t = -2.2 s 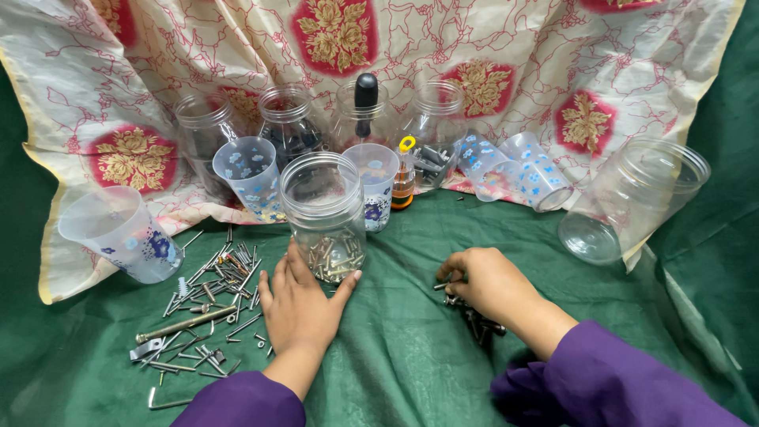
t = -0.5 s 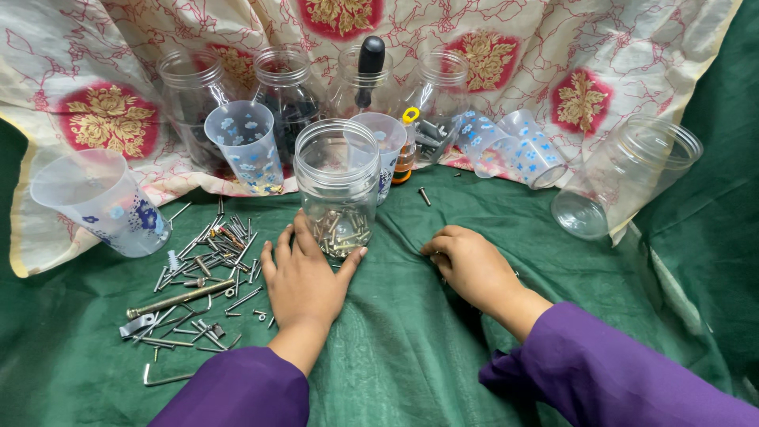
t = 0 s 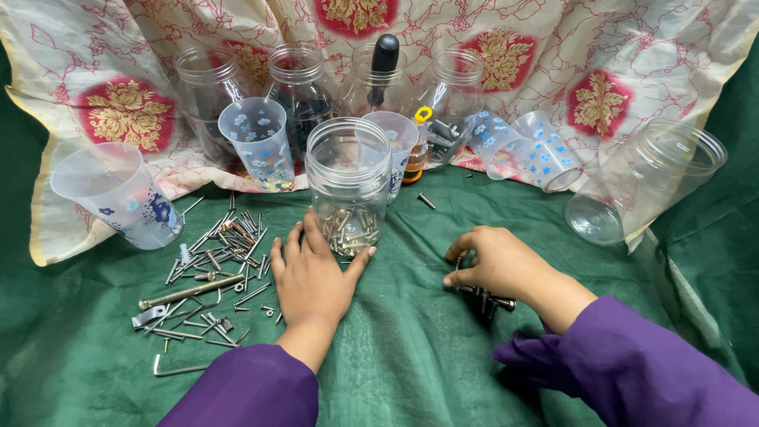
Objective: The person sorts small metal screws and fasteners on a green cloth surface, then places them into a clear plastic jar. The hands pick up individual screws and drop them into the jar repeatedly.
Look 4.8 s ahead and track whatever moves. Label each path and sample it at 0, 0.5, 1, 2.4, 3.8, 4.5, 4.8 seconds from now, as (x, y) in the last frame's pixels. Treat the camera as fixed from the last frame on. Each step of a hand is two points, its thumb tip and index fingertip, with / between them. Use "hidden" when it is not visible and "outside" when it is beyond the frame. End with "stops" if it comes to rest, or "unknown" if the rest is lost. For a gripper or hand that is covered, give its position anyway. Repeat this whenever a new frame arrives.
pinch of metal screws: (458, 266) (465, 272) (436, 190) hidden hidden hidden hidden
pinch of metal screws: hidden hidden hidden hidden hidden (485, 254) (457, 209)
right hand: (450, 285)/(453, 258) (474, 281)/(462, 268) (441, 192)/(431, 180) (439, 229)/(429, 210) (460, 250)/(484, 264) (495, 269)/(480, 255) (459, 222)/(449, 210)

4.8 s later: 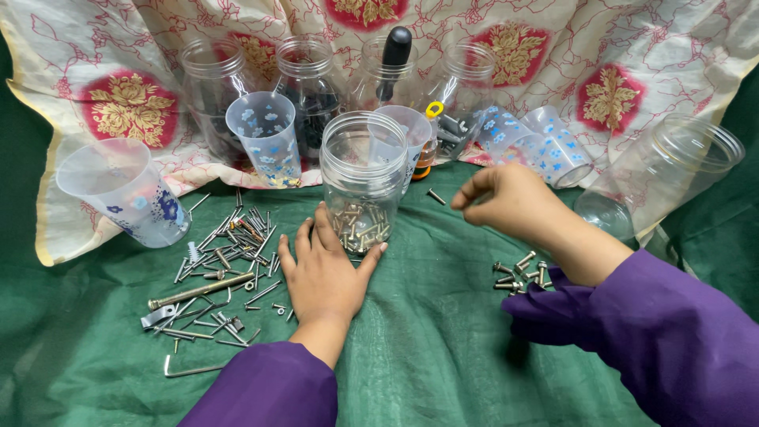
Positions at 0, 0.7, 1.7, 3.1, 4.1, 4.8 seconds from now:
clear plastic jar of screws: (362, 185) (362, 185) (362, 185) (381, 190) stops
pinch of metal screws: (467, 206) (377, 151) hidden hidden hidden hidden
left hand: (383, 247)/(316, 205) (381, 247)/(316, 204) (383, 247)/(318, 205) (391, 255)/(330, 193) stops
right hand: (470, 219)/(459, 207) (384, 147)/(374, 133) (458, 219)/(449, 214) (447, 240)/(449, 207) (490, 261)/(503, 251) (480, 263)/(471, 243)

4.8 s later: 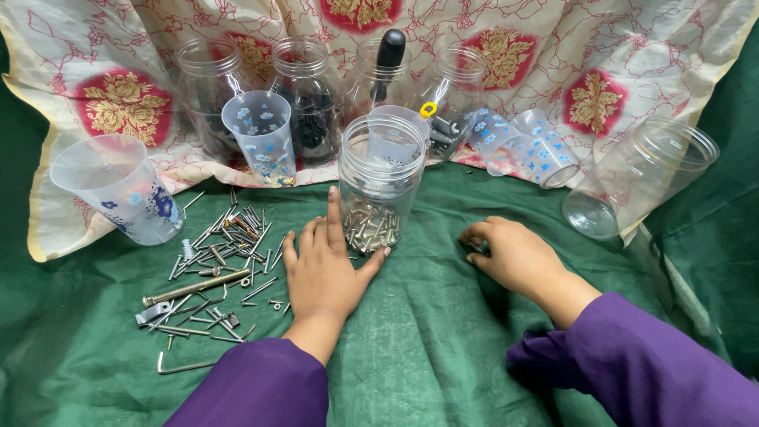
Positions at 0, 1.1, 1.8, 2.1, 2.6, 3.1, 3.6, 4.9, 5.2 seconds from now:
pinch of metal screws: (477, 244) (462, 226) (382, 131) hidden hidden hidden hidden hidden hidden
right hand: (474, 259)/(466, 240) (466, 233)/(462, 218) (386, 139)/(378, 117) (393, 151)/(372, 117) (452, 254)/(472, 211) (485, 258)/(487, 226) (456, 252)/(472, 216) (476, 261)/(469, 245) (475, 256)/(465, 242)

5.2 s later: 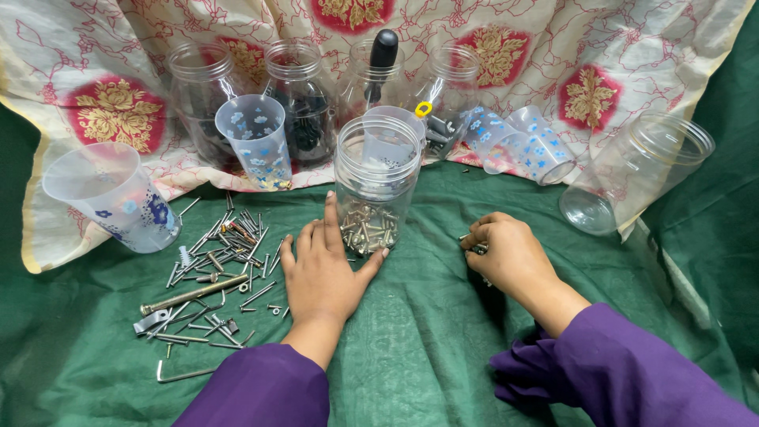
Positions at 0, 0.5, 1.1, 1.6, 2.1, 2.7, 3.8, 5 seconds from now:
pinch of metal screws: (478, 248) (467, 249) (461, 220) (367, 133) hidden hidden hidden hidden
pinch of metal screws: hidden hidden hidden hidden hidden (477, 260) (489, 247) (413, 109)
right hand: (475, 257)/(464, 243) (467, 258)/(456, 245) (462, 225)/(460, 212) (386, 131)/(375, 115) (425, 152)/(412, 133) (468, 274)/(467, 250) (480, 255)/(486, 243) (407, 118)/(403, 95)

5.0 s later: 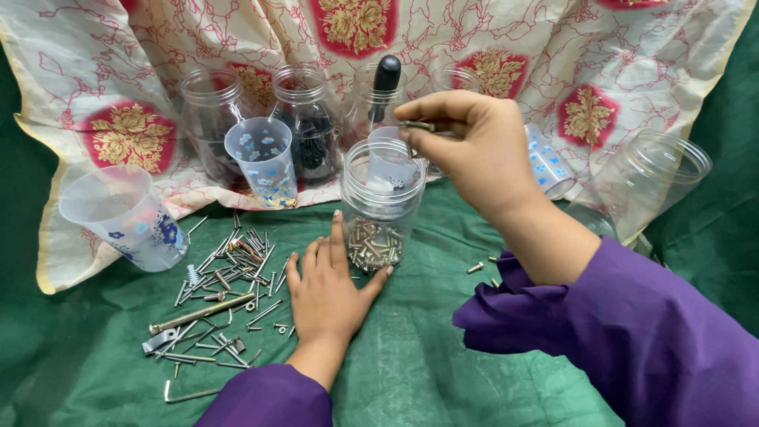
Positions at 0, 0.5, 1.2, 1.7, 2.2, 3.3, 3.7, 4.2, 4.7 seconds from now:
handful of silver bolts: hidden hidden (508, 287) (492, 262) (479, 260) (483, 264) (475, 277) (462, 279) (463, 284)
left hand: (390, 270)/(332, 212) (383, 268)/(327, 211) (488, 317)/(503, 274) (568, 357)/(573, 279) (548, 345)/(553, 303) (478, 275)/(485, 245) (468, 285)/(472, 267) (468, 285)/(449, 270) (465, 289)/(451, 273)
right hand: (408, 141)/(404, 120) (399, 175)/(394, 141) (546, 262)/(529, 242) (581, 250)/(572, 226) (564, 250)/(557, 233) (552, 253)/(549, 235) stops

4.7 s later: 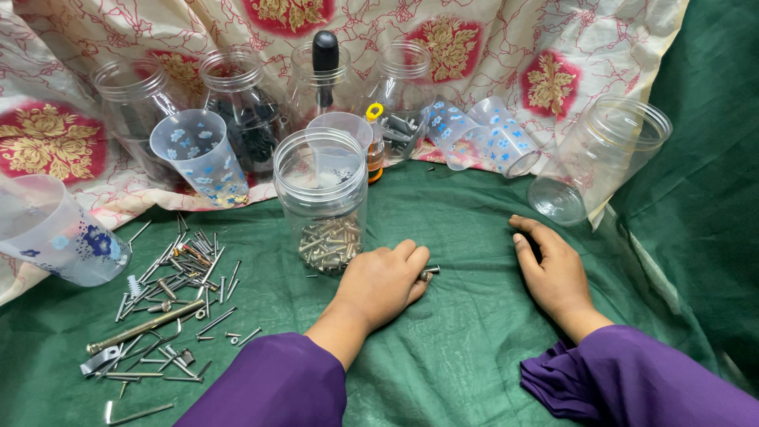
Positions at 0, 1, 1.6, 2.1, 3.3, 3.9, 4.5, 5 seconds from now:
long silver bolt: (433, 270) (433, 274) (431, 274) (437, 269) (438, 272) (438, 280) (433, 278) (344, 135)
left hand: (428, 281)/(412, 266) (436, 284)/(411, 271) (431, 282)/(414, 272) (428, 280)/(414, 269) (428, 299)/(413, 285) (390, 314)/(371, 295) (346, 315)/(325, 299) (339, 308)/(317, 308)
right hand: (518, 238)/(515, 220) (517, 237)/(514, 222) (518, 237)/(514, 223) (518, 237)/(514, 222) (470, 246)/(464, 224) (449, 290)/(437, 271) (445, 286)/(444, 272) (350, 164)/(356, 140)

